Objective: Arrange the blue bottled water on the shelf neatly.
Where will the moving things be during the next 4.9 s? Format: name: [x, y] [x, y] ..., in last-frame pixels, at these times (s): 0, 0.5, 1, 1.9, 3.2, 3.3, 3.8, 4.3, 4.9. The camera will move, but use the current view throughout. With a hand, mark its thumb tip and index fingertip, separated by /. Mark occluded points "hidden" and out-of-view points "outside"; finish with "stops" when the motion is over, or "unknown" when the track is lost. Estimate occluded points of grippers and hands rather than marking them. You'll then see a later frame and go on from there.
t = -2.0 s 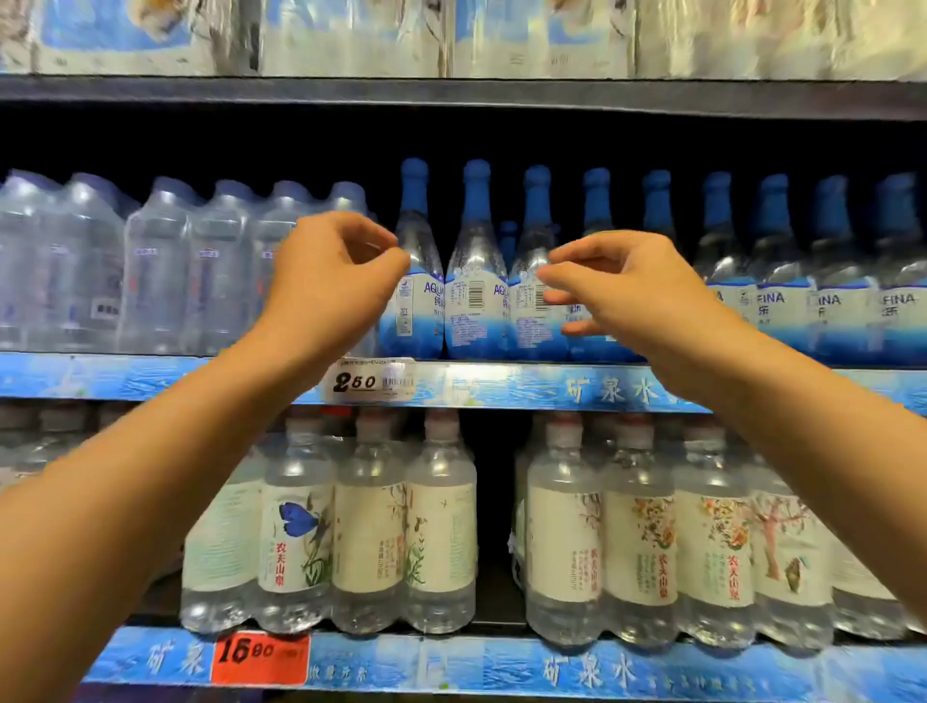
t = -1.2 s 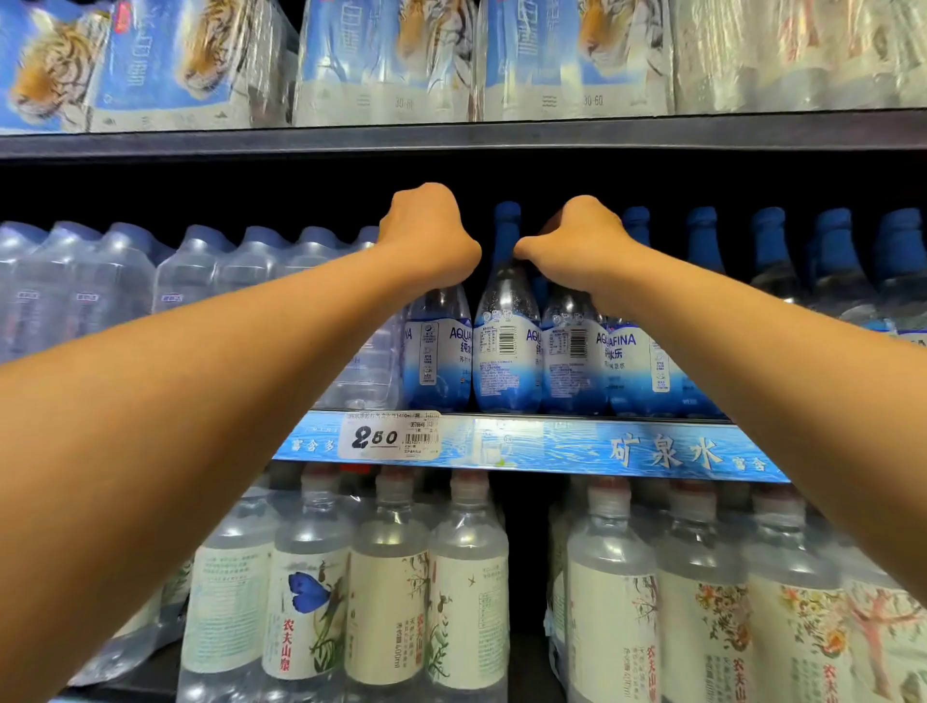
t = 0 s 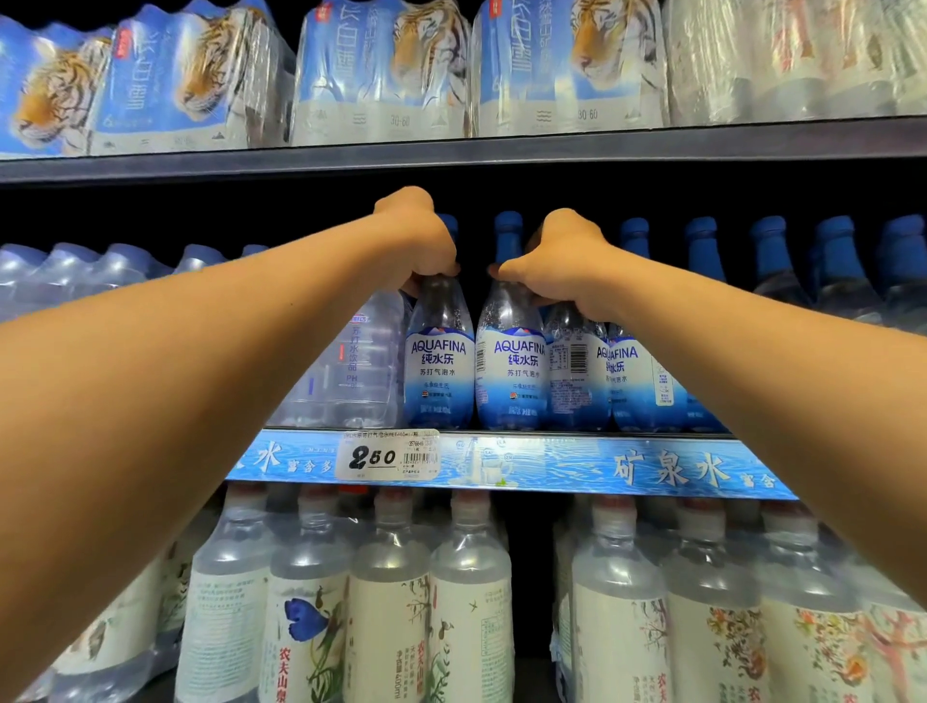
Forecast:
blue Aquafina bottle: [440, 336] [438, 335] [452, 262] stops
left hand: [461, 278]/[442, 252] [459, 274]/[441, 250] [476, 224]/[455, 224] [580, 272]/[572, 262] [581, 279]/[577, 268] [578, 273]/[575, 267] [608, 277]/[582, 259] stops
right hand: [482, 273]/[515, 267] [471, 268]/[524, 257] [569, 223]/[603, 240] [602, 280]/[646, 256] [615, 271]/[656, 264] [616, 269]/[652, 261] [617, 271]/[654, 264] [621, 271]/[647, 263] [627, 264]/[653, 269]

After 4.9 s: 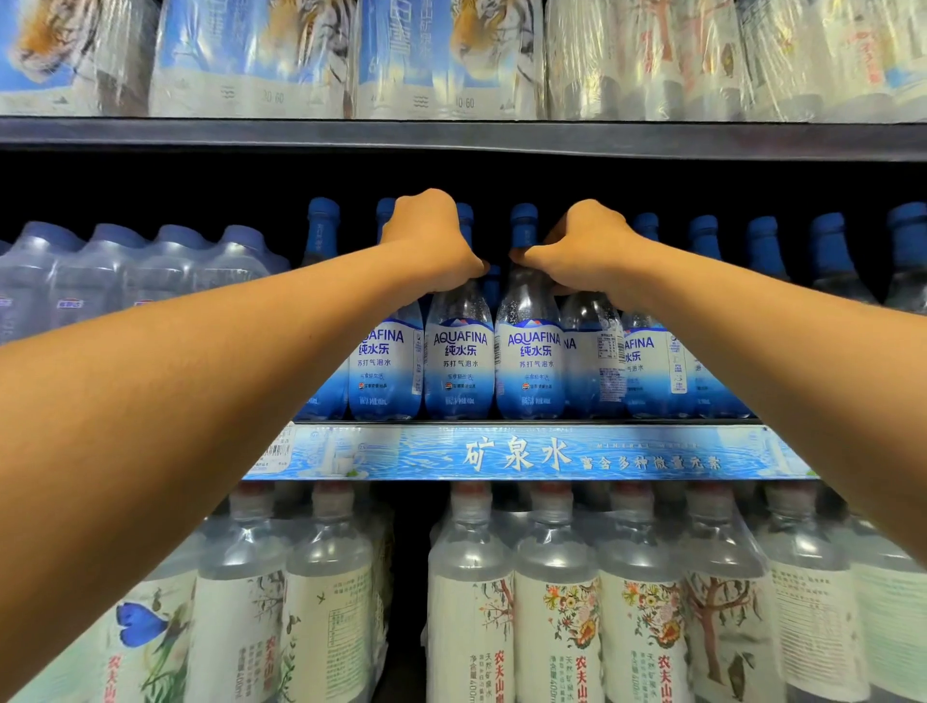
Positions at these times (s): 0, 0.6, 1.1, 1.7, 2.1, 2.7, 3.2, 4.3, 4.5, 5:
blue Aquafina bottle: [768, 254] [768, 254] [768, 254] [768, 254] [768, 254] [768, 254] [768, 254] [768, 254] [768, 254] [839, 330]
left hand: [490, 264]/[451, 248] [582, 230]/[550, 229] [590, 251]/[594, 245] [614, 267]/[601, 248] [602, 262]/[599, 246] [625, 267]/[605, 247] [623, 269]/[594, 252] [640, 237]/[634, 234] [706, 231]/[711, 221] [740, 244]/[739, 243]
right hand: [508, 255]/[536, 261] [652, 234]/[677, 234] [625, 251]/[677, 246] [641, 262]/[645, 254] [628, 260]/[646, 254] [638, 255]/[649, 244] [631, 254]/[647, 248] [711, 229]/[731, 227] [766, 235]/[788, 231] [757, 260]/[819, 253]

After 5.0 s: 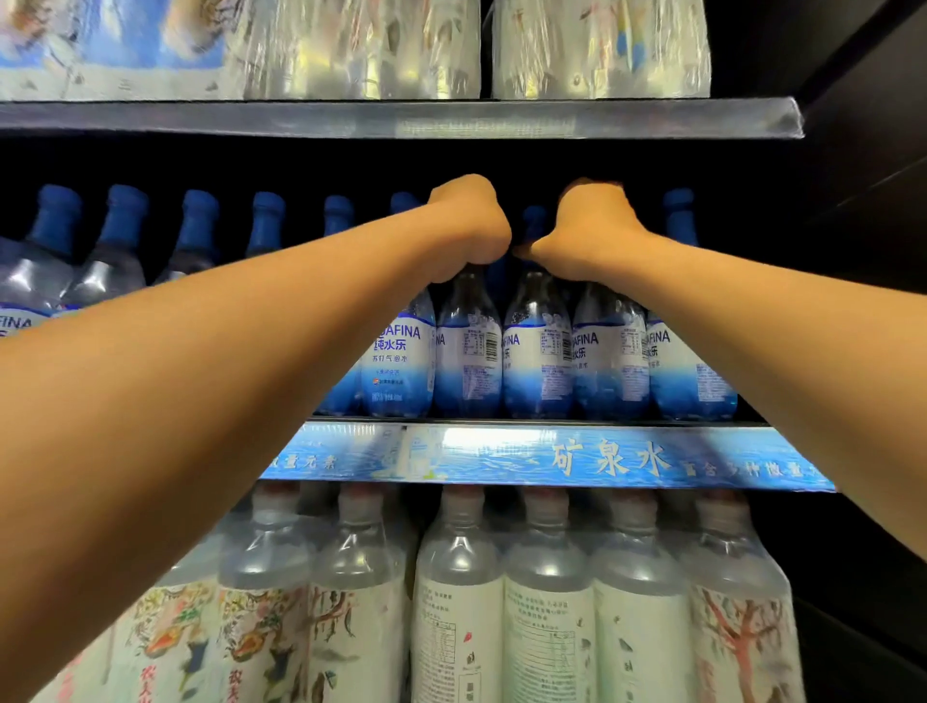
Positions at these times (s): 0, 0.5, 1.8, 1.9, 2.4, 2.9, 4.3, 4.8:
blue Aquafina bottle: [398, 323] [398, 323] [398, 323] [398, 323] [398, 323] [398, 316] [408, 233] [408, 233]
left hand: [477, 232]/[482, 232] [485, 264]/[463, 245] [495, 269]/[478, 250] [495, 269]/[478, 252] [394, 243]/[360, 253] [406, 251]/[369, 253] [434, 214]/[408, 222] [614, 213]/[609, 205]
right hand: [512, 250]/[562, 242] [516, 259]/[537, 248] [514, 253]/[540, 242] [514, 255]/[542, 243] [502, 262]/[555, 272] [502, 255]/[547, 272] [590, 206]/[618, 208] [649, 243]/[714, 233]

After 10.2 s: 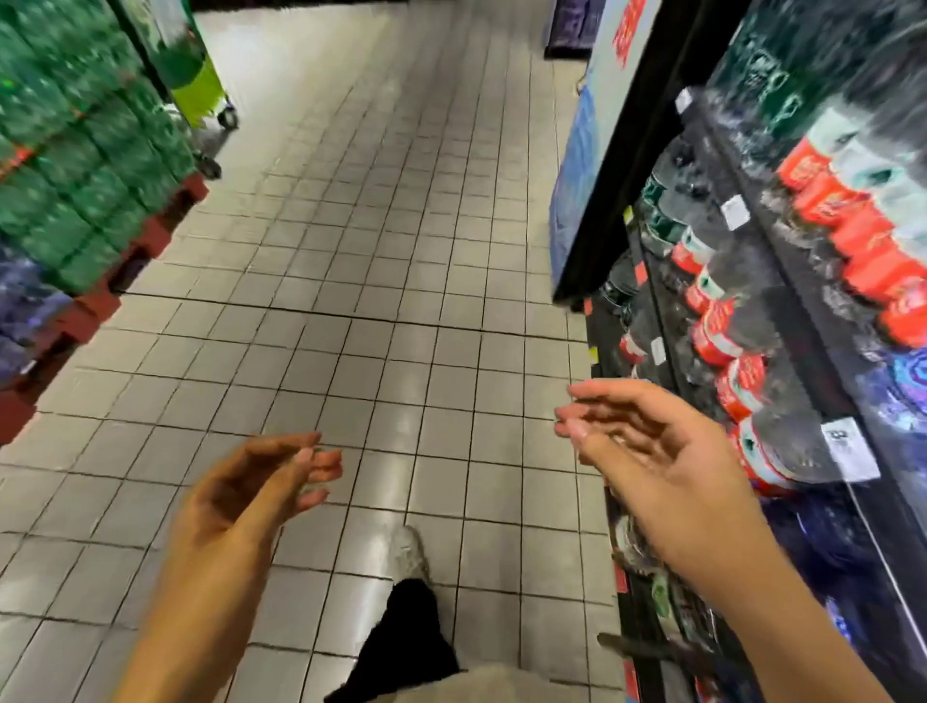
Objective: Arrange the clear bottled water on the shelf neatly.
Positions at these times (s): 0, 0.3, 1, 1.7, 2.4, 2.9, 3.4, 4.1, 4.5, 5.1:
left hand: [308, 458]/[315, 440] [361, 193]/[369, 201] [682, 38]/[690, 42] outside outside outside outside outside outside outside
right hand: [579, 430]/[573, 394] [549, 200]/[555, 174] [810, 73]/[847, 61] outside outside outside outside outside outside outside

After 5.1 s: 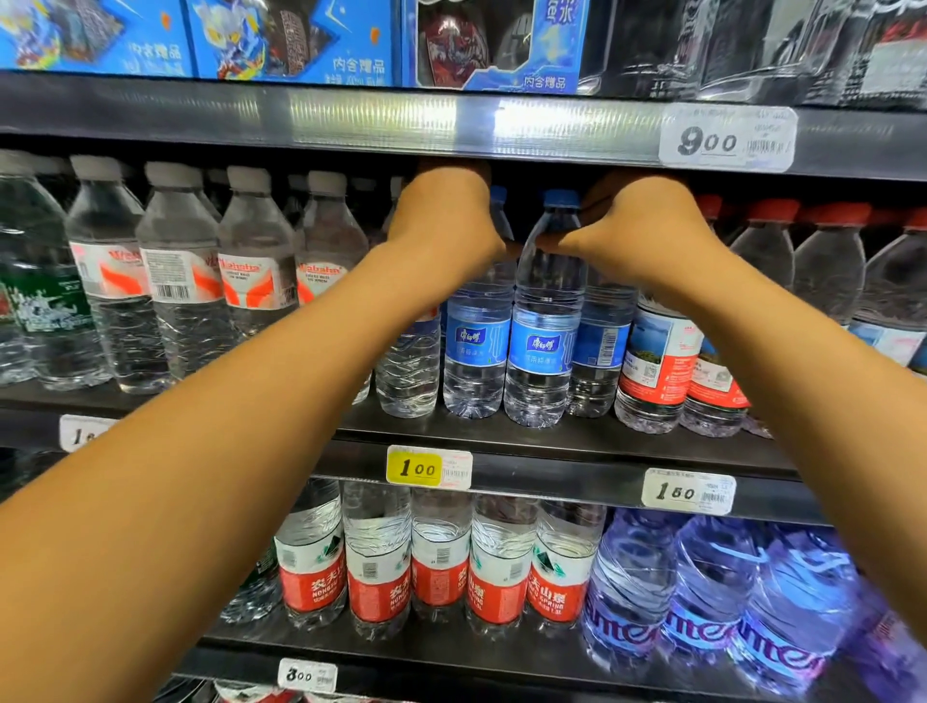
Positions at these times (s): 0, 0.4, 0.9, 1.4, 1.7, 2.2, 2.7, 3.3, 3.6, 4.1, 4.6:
clear bottle with blue cap and label: [478, 307] [476, 307] [478, 306] [487, 375] [487, 375] [487, 320] [486, 317] stops
left hand: [502, 238]/[468, 237] [492, 238]/[457, 232] [506, 236]/[459, 231] [583, 226]/[553, 222] [558, 239]/[530, 238] [561, 236]/[530, 238] [559, 234]/[533, 234] [550, 232]/[522, 239] [555, 233]/[525, 235] [557, 237]/[524, 235] [556, 243]/[523, 242]
right hand: [536, 237]/[568, 248] [537, 235]/[572, 236] [559, 234]/[592, 247] [644, 243]/[675, 243] [602, 232]/[609, 202] [614, 229]/[618, 207] [593, 236]/[614, 224] [593, 244]/[616, 256] [612, 245]/[623, 232] [594, 244]/[647, 260] [582, 238]/[631, 260]

